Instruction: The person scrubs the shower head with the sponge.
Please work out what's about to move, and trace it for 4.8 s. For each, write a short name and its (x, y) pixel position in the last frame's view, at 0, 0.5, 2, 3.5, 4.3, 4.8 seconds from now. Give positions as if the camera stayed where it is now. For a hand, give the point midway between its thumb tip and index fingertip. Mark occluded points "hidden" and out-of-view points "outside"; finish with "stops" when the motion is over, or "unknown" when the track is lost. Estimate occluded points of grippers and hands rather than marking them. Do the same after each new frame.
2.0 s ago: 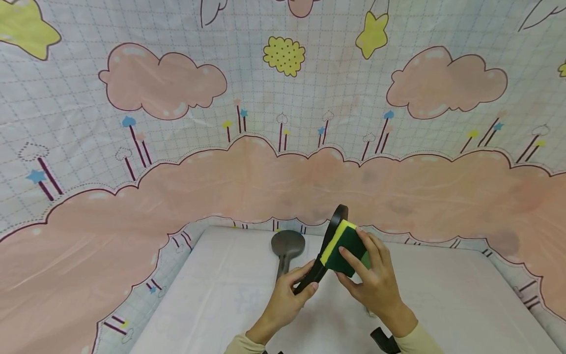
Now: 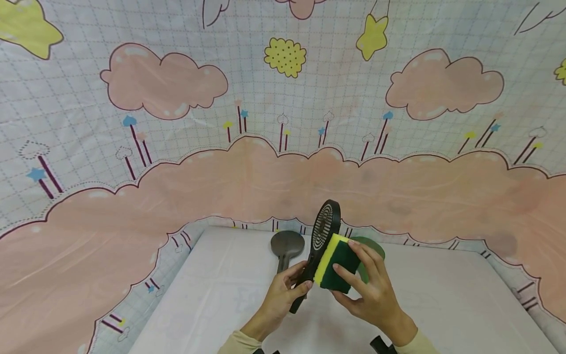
black shower head: (318, 246) (317, 247) (324, 273) (322, 267) (322, 249) (323, 243)
yellow and green sponge: (338, 263) (342, 259) (373, 250) (362, 245) stops
left hand: (305, 271) (301, 273) (300, 290) (303, 295) (308, 272) (312, 270)
right hand: (328, 278) (332, 272) (371, 250) (359, 248) (356, 247) (350, 251)

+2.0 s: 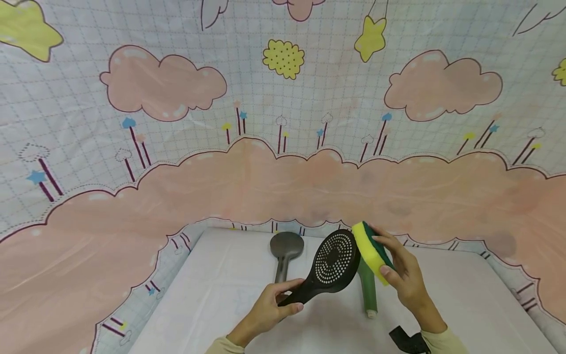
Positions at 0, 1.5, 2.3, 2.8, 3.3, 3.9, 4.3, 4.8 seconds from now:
black shower head: (323, 274) (321, 268) (321, 250) (322, 244) (321, 241) (322, 242) (321, 241) (316, 240)
yellow and green sponge: (372, 252) (361, 247) (361, 242) (358, 244) (344, 257) (339, 268) (334, 277) (325, 291)
left hand: (299, 291) (301, 297) (307, 274) (311, 271) (309, 267) (311, 264) (311, 262) (306, 256)
right hand: (370, 252) (358, 249) (355, 249) (349, 253) (335, 266) (329, 281) (325, 289) (316, 305)

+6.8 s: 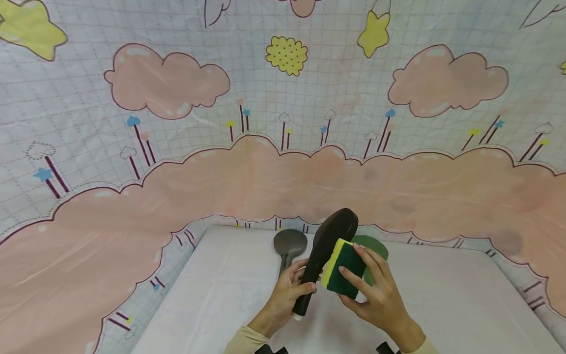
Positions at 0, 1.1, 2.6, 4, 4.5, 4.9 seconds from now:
black shower head: (325, 246) (324, 252) (317, 269) (317, 270) (317, 267) (318, 265)
yellow and green sponge: (343, 267) (358, 259) (372, 256) (371, 252) (364, 245) (368, 243)
left hand: (310, 272) (304, 274) (294, 282) (295, 284) (302, 282) (301, 282)
right hand: (333, 281) (348, 271) (364, 267) (363, 260) (354, 258) (361, 254)

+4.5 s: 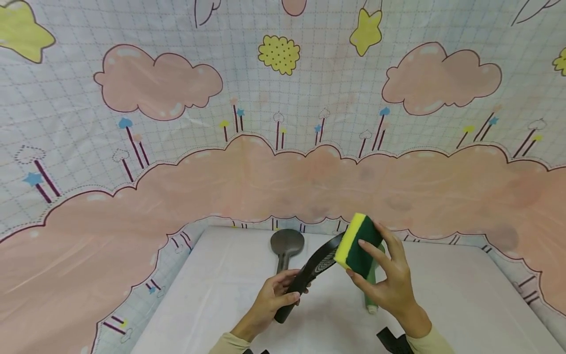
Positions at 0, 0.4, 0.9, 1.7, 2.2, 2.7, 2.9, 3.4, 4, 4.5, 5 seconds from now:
black shower head: (313, 267) (314, 265) (315, 261) (314, 250) (317, 244) (318, 244) (317, 245) (317, 245) (315, 239) stops
yellow and green sponge: (358, 245) (362, 243) (366, 241) (361, 245) (359, 246) (357, 247) (357, 243) (345, 252) (330, 269) (322, 283) (322, 280)
left hand: (297, 282) (297, 283) (296, 281) (296, 272) (302, 268) (301, 267) (303, 269) (305, 266) stops
right hand: (349, 258) (356, 253) (359, 252) (352, 253) (348, 258) (346, 257) (347, 253) (334, 263) (319, 280) (311, 295) (311, 294)

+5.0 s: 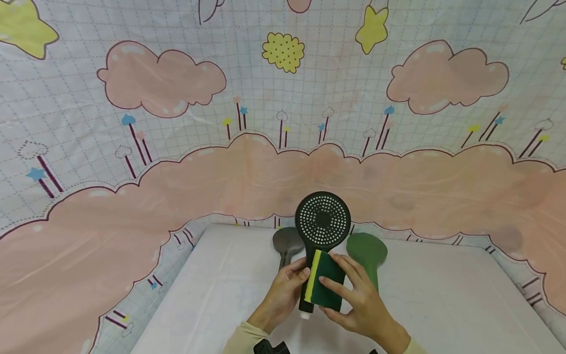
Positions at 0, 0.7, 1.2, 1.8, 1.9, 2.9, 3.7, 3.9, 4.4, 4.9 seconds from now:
yellow and green sponge: (325, 279) (324, 289) (333, 275) (327, 290) (326, 292) (335, 274) (321, 291) (323, 288) (329, 275) (322, 295)
right hand: (314, 293) (314, 303) (322, 287) (317, 304) (316, 307) (324, 286) (311, 305) (313, 301) (318, 289) (311, 309)

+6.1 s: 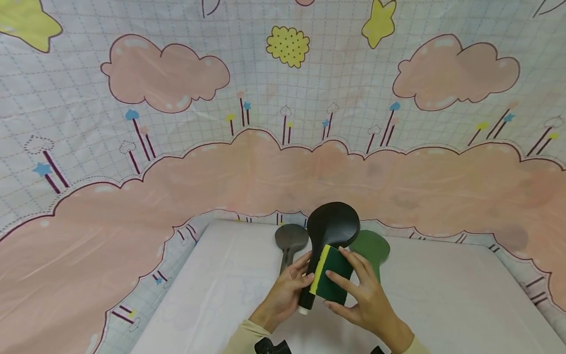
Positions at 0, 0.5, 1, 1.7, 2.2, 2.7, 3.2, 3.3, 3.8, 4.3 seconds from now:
yellow and green sponge: (332, 274) (331, 276) (329, 285) (350, 259) (365, 247) (389, 249) (402, 255) (404, 258) (407, 274) (405, 274)
left hand: (311, 262) (311, 260) (311, 261) (311, 270) (311, 274) (313, 266) (318, 258) stops
right hand: (320, 287) (320, 288) (318, 298) (338, 271) (354, 259) (377, 258) (389, 264) (391, 267) (392, 280) (391, 281)

